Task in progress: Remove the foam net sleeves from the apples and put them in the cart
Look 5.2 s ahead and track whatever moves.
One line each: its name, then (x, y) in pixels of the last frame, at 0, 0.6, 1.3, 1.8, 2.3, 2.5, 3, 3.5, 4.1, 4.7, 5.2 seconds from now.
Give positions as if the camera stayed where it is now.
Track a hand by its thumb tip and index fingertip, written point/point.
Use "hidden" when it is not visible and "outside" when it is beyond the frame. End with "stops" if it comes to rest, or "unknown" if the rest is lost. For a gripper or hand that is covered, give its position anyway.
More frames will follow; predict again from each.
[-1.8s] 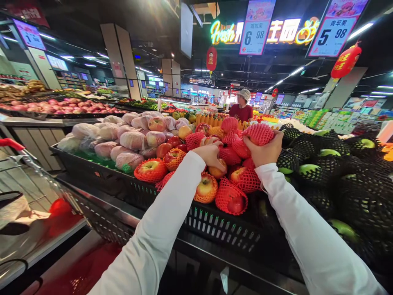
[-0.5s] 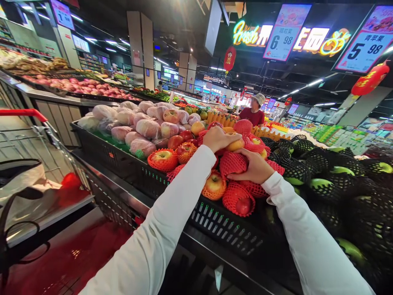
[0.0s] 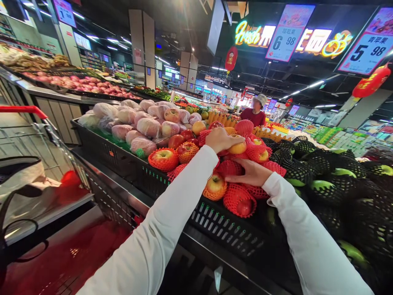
yellow-red apple: (236, 147) (236, 147) (239, 136) (233, 133) (236, 133) (235, 129) stops
red apple in red foam net: (257, 151) (257, 151) (257, 151) (253, 150) (255, 149) (263, 149) (258, 143) (266, 142) (268, 145) (257, 150) (257, 150)
left hand: (242, 139)/(228, 142) (242, 140)/(230, 142) (244, 133)/(233, 134) (237, 127)/(229, 135) (243, 129)/(231, 133) (241, 124)/(230, 128) (245, 127)/(232, 128) (242, 124)/(229, 127) stops
right hand: (225, 178)/(223, 159) (227, 177)/(227, 167) (228, 180)/(225, 166) (248, 155)/(254, 145) (252, 162)/(258, 148) (254, 155)/(268, 144) (249, 148)/(259, 130) (259, 142)/(271, 134) (264, 142)/(275, 135) (289, 145)/(290, 145) (274, 160)/(276, 156)

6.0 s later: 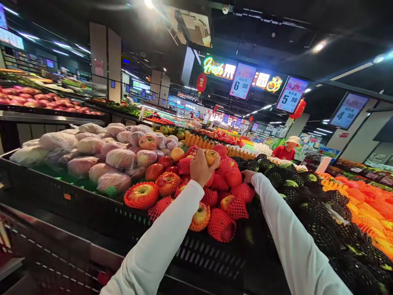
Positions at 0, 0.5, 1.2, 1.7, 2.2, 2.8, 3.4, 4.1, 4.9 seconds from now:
yellow-red apple: (211, 158) (209, 157) (213, 157) (222, 169) (226, 182) (222, 171) (218, 167) (213, 162) (220, 171)
red foam net sleeve: hidden (245, 175) (233, 166) (234, 170) (227, 164) (229, 166) (228, 167) (223, 160) (225, 173)
left hand: (217, 158)/(208, 154) (216, 155)/(205, 152) (220, 162)/(211, 147) (232, 179)/(225, 162) (233, 190)/(234, 175) (230, 176)/(225, 166) (227, 172)/(219, 161) (218, 166)/(214, 154) (224, 173)/(222, 165)
right hand: (243, 185)/(236, 178) (245, 182)/(242, 175) (234, 164)/(232, 161) (230, 170)/(234, 172) (222, 178)/(224, 163) (221, 179)/(222, 162) (229, 174)/(226, 161) (231, 174)/(228, 168) (221, 182)/(221, 163)

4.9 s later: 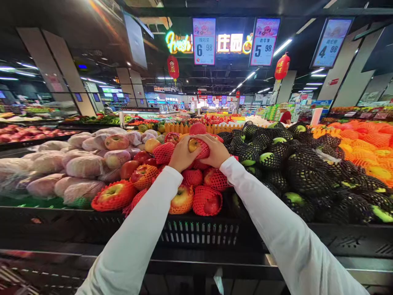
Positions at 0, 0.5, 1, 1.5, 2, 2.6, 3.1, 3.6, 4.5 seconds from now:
yellow-red apple: (196, 147) (200, 141) (205, 135) (204, 141) (204, 148) (183, 134) (197, 145) (183, 158) (183, 158)
red foam net sleeve: (202, 148) (205, 143) (211, 137) (206, 143) (205, 149) (188, 130) (200, 144) (184, 157) (184, 157)
left hand: (200, 147)/(196, 141) (197, 144)/(199, 139) (196, 147)/(197, 137) (189, 141)/(187, 140) (193, 145)/(197, 136) (191, 136)/(174, 129) (195, 154)/(196, 136) (196, 155)/(193, 148) unknown
right hand: (199, 159)/(193, 137) (199, 155)/(202, 130) (201, 144)/(211, 132) (198, 150)/(201, 135) (203, 140)/(207, 136) (223, 125)/(219, 124) (224, 125)/(218, 126) (194, 159)/(196, 159) unknown

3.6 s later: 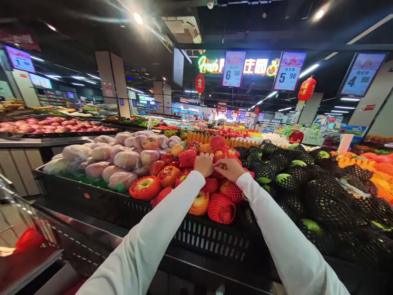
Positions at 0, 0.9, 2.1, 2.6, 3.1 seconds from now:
bunch of empty red foam nets: hidden outside hidden hidden (198, 144)

